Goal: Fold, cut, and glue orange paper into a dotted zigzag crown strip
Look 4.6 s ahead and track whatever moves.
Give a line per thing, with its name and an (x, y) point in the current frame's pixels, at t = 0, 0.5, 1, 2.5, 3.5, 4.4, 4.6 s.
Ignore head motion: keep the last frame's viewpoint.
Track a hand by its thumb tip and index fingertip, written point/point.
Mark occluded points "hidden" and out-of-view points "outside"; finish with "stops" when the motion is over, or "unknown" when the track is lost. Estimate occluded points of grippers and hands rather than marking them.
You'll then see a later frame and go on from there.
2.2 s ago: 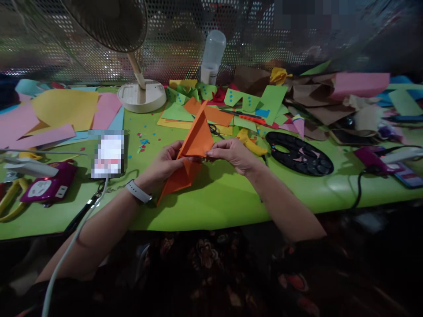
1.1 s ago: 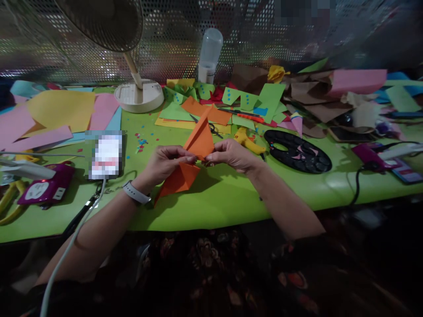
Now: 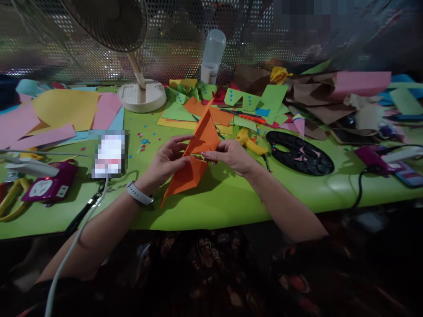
left hand: (194, 160)/(194, 138) (194, 161)/(193, 136) (198, 158)/(190, 135) (190, 159)/(188, 137) (193, 155)/(188, 139) (189, 151)/(186, 140) (188, 151)/(186, 139)
right hand: (202, 155)/(204, 156) (201, 155)/(202, 155) (198, 156)/(204, 161) (206, 149)/(209, 153) (196, 158)/(203, 161) (203, 166)/(192, 165) (203, 167)/(191, 165)

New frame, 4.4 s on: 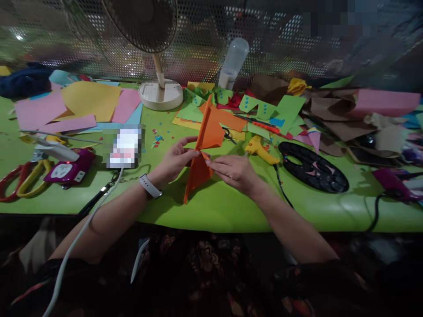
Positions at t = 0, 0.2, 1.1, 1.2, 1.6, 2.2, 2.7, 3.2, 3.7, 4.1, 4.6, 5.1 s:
folded orange paper: (204, 152) (204, 152) (203, 153) (203, 153) (203, 153) (203, 151) (203, 153) (200, 153) (201, 151) (202, 151) (210, 168) (215, 187)
left hand: (202, 152)/(200, 140) (202, 152)/(200, 140) (205, 156)/(200, 139) (205, 156)/(200, 140) (205, 156)/(200, 142) (206, 156)/(202, 142) (206, 157)/(201, 142) (205, 158)/(201, 139) (204, 156)/(202, 140) (202, 152)/(200, 138) (210, 172)/(215, 166) (203, 181)/(212, 184)
right hand: (214, 168)/(203, 165) (214, 168)/(202, 165) (213, 170)/(202, 167) (213, 170)/(202, 167) (213, 170)/(202, 168) (210, 159)/(214, 172) (206, 164)/(209, 173) (207, 165)/(207, 173) (207, 164)/(209, 173) (207, 164)/(208, 174) (227, 145)/(229, 151) (212, 182)/(228, 184)

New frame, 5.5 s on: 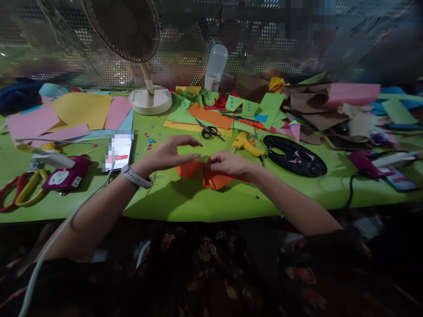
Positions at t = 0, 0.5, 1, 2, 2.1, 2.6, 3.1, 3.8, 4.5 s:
folded orange paper: (206, 173) (200, 151) (179, 139) (182, 141) (181, 142) (188, 141) stops
left hand: (198, 157)/(201, 150) (199, 139)/(202, 145) (183, 131)/(186, 134) (193, 138)/(197, 140) (192, 138)/(196, 140) (198, 144)/(201, 145) (203, 150)/(206, 145) (203, 149)/(206, 145) (203, 153)/(205, 146)
right hand: (204, 169)/(210, 172) (201, 145)/(202, 148) (196, 168)/(197, 174) (202, 158)/(200, 159) (202, 156)/(203, 159) (204, 150)/(208, 159) (206, 150)/(209, 159) stops

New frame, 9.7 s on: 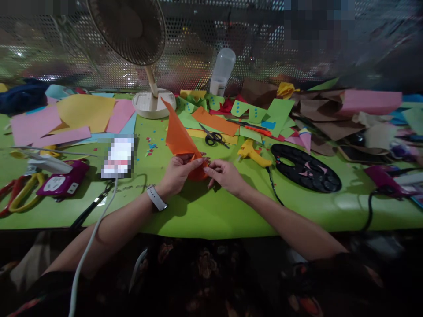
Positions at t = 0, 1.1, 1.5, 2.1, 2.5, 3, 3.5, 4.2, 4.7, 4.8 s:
folded orange paper: (188, 150) (187, 153) (187, 152) (187, 152) (189, 152) (200, 143) (222, 130) (220, 142) stops
left hand: (204, 160)/(205, 154) (204, 156)/(202, 152) (204, 155)/(201, 150) (202, 154)/(201, 150) (204, 158)/(203, 153) (210, 168)/(207, 167) (203, 158)/(200, 159) (202, 157)/(203, 158) (199, 157)/(198, 160) (197, 153)/(197, 154)
right hand: (201, 169)/(207, 173) (200, 171)/(206, 178) (198, 176)/(202, 180) (203, 170)/(207, 179) (203, 173)/(210, 180) (209, 161)/(216, 169) (223, 149)/(224, 159) (233, 140)/(236, 147) (227, 143)/(229, 157) (228, 142)/(228, 156)

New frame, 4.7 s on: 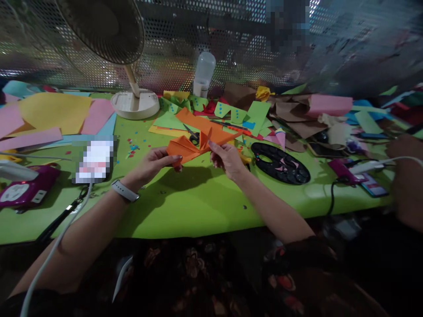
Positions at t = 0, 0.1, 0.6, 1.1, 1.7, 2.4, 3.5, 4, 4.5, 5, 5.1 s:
folded orange paper: (200, 145) (200, 143) (188, 146) (168, 134) (181, 152) (183, 151) stops
left hand: (181, 157)/(181, 160) (179, 153)/(179, 154) (186, 151)/(190, 152) (161, 135)/(163, 141) (180, 153)/(180, 157) (185, 155)/(186, 159) (184, 155)/(184, 155) (189, 160)/(187, 155) (190, 162)/(189, 156) stops
right hand: (208, 143)/(211, 156) (209, 142)/(210, 155) (197, 151)/(195, 155) (219, 142)/(213, 142) (194, 176)/(181, 178) (188, 168)/(188, 168) (192, 162)/(197, 168) stops

